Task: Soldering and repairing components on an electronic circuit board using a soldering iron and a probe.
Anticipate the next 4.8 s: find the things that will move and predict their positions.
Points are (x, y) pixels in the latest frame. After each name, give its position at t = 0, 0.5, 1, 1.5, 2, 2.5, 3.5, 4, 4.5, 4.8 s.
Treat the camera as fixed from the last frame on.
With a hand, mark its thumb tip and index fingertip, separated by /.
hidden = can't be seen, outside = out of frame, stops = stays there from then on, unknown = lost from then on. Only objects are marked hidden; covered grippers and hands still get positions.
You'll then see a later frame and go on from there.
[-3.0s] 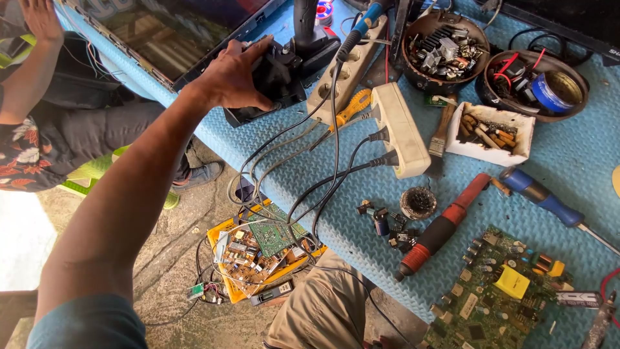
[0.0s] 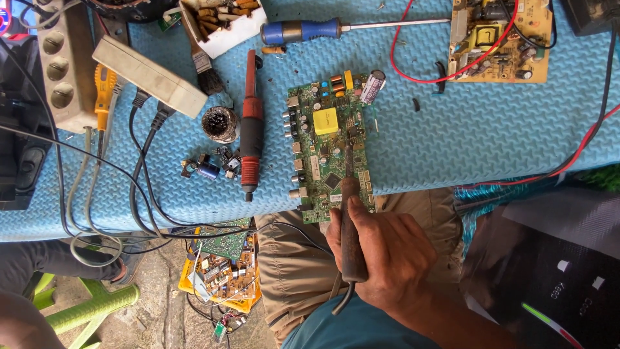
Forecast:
soldering iron with dark brown handle: (351, 213) (350, 215) (352, 223) (356, 230) (357, 233) (353, 230) (350, 229) (342, 230) (336, 227) (338, 225)
thin gray metal probe: hidden hidden (28, 222) (438, 72) (427, 64) (407, 80) stops
right hand: (331, 216)/(350, 203) (329, 219)/(351, 208) (331, 228)/(353, 215) (332, 234)/(358, 215) (336, 233)/(358, 212) (352, 241)/(353, 216) (348, 245)/(354, 221) (353, 244)/(347, 231) (334, 258)/(340, 232) (345, 255)/(343, 234)

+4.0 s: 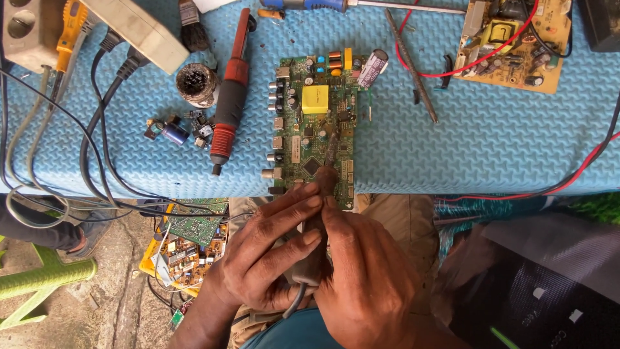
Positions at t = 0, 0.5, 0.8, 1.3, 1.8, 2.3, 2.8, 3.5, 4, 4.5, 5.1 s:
soldering iron with dark brown handle: (319, 207) (313, 204) (315, 202) (316, 201) (308, 196) (314, 195) (320, 194) (319, 194) (315, 195) stops
thin gray metal probe: (412, 66) (412, 66) (412, 66) (412, 66) (412, 66) (412, 66) (412, 66) (418, 64) (467, 87) (423, 140) (385, 146)
left hand: (308, 291)/(313, 234) (304, 289)/(304, 231) (300, 284)/(307, 230) (297, 233)/(310, 207) (323, 206)/(312, 192) (327, 225)/(315, 184) (331, 222)/(325, 190) (330, 217)/(330, 192) (322, 227)/(326, 195) (315, 219)/(326, 194) (318, 219)/(328, 197)
right hand: (328, 224)/(324, 210) (304, 236)/(317, 210) (317, 234)/(319, 212) (338, 229)/(320, 209) (372, 215)/(413, 174) (440, 107)/(476, 87) (407, 98)/(436, 77) (434, 109)/(448, 86) (499, 132)/(504, 119) (465, 163)/(461, 152) (420, 170)/(418, 161)

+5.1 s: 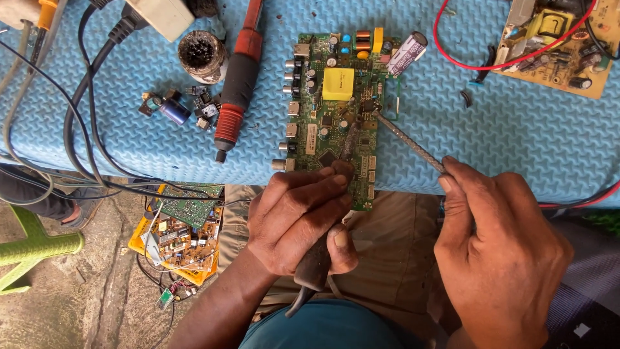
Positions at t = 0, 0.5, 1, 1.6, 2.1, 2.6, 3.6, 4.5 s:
soldering iron with dark brown handle: (333, 199) (333, 198) (331, 191) (332, 189) (330, 188) (330, 186) (333, 183) (329, 173)
thin gray metal probe: (412, 144) (413, 135) (411, 126) (401, 126) (393, 134) (398, 124) stops
left hand: (343, 229)/(352, 201) (342, 229)/(352, 201) (339, 223)/(351, 195) (338, 221)/(351, 194) (333, 214)/(348, 191) (332, 208)/(347, 188) (345, 216)/(350, 189) (336, 192)/(346, 176)
right hand: (452, 175)/(450, 165) (467, 157)/(445, 141) (467, 150)/(441, 132) (447, 173)/(427, 135) (429, 170)/(417, 155) (445, 157)/(421, 136) (426, 166)/(417, 137) (428, 163)/(421, 138)

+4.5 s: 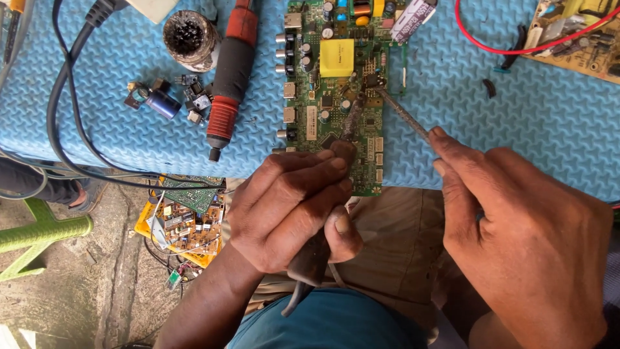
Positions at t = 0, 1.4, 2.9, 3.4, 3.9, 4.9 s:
thin gray metal probe: (408, 118) (403, 119) (414, 101) (415, 107) (415, 101) (410, 108)
right hand: (443, 165)/(436, 136) (439, 162)/(423, 145) (465, 134)/(442, 108) (472, 140)/(453, 119) (477, 120)/(444, 101) (464, 139)/(433, 121)

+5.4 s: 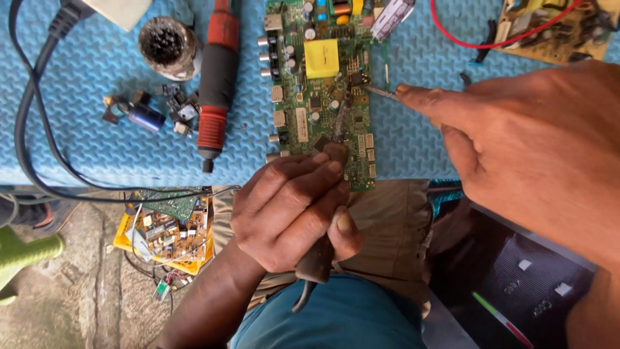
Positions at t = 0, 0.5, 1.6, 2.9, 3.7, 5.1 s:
soldering iron with dark brown handle: (329, 185) (315, 187) (311, 166) (331, 163) (329, 162) (329, 168)
thin gray metal probe: (386, 94) (382, 92) (366, 72) (427, 66) (411, 79) (400, 87)
green circuit board with yellow transformer: (324, 91) (321, 91) (310, 73) stops
left hand: (342, 212)/(351, 188) (332, 219)/(339, 192) (324, 184)/(330, 165) (343, 181)/(349, 166) (341, 181)/(350, 166) (342, 191)/(347, 175)
right hand: (457, 118)/(399, 91) (457, 113)/(398, 92) (412, 113)/(379, 69) (457, 96)/(452, 70) (439, 103)/(433, 86) (436, 111)/(423, 93)

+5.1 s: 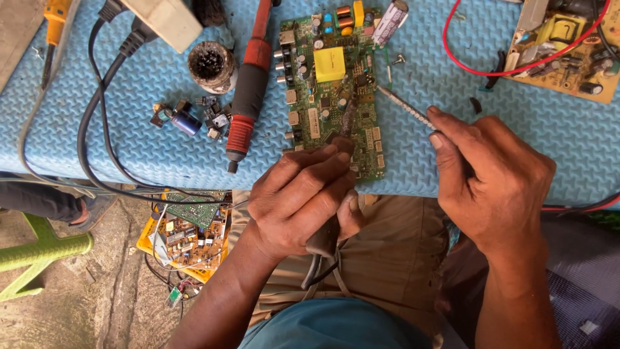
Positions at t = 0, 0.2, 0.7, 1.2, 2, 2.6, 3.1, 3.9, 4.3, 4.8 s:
soldering iron with dark brown handle: (337, 172) (341, 171) (335, 171) (335, 170) (334, 173) (334, 170) (340, 169) (338, 170) (332, 177) (258, 83)
thin gray metal probe: (408, 109) (400, 109) (393, 101) (385, 108) (384, 114) (394, 96) (393, 105) (420, 101) (411, 91) (378, 119)
left hand: (347, 192)/(353, 180) (351, 184)/(357, 175) (345, 185)/(352, 178) (345, 185)/(354, 176) (345, 189)/(352, 182) (346, 182)/(352, 178) (351, 185)/(357, 177) (348, 190)/(357, 177) (345, 198)/(351, 178) (297, 92)/(265, 53)
right hand: (440, 131)/(429, 115) (448, 129)/(424, 120) (446, 116)/(412, 103) (441, 150)/(405, 121) (439, 160)/(405, 124) (466, 123)/(415, 91) (444, 140)/(415, 123) (455, 116)/(445, 111) (457, 103)/(441, 96) (412, 145)/(402, 121)

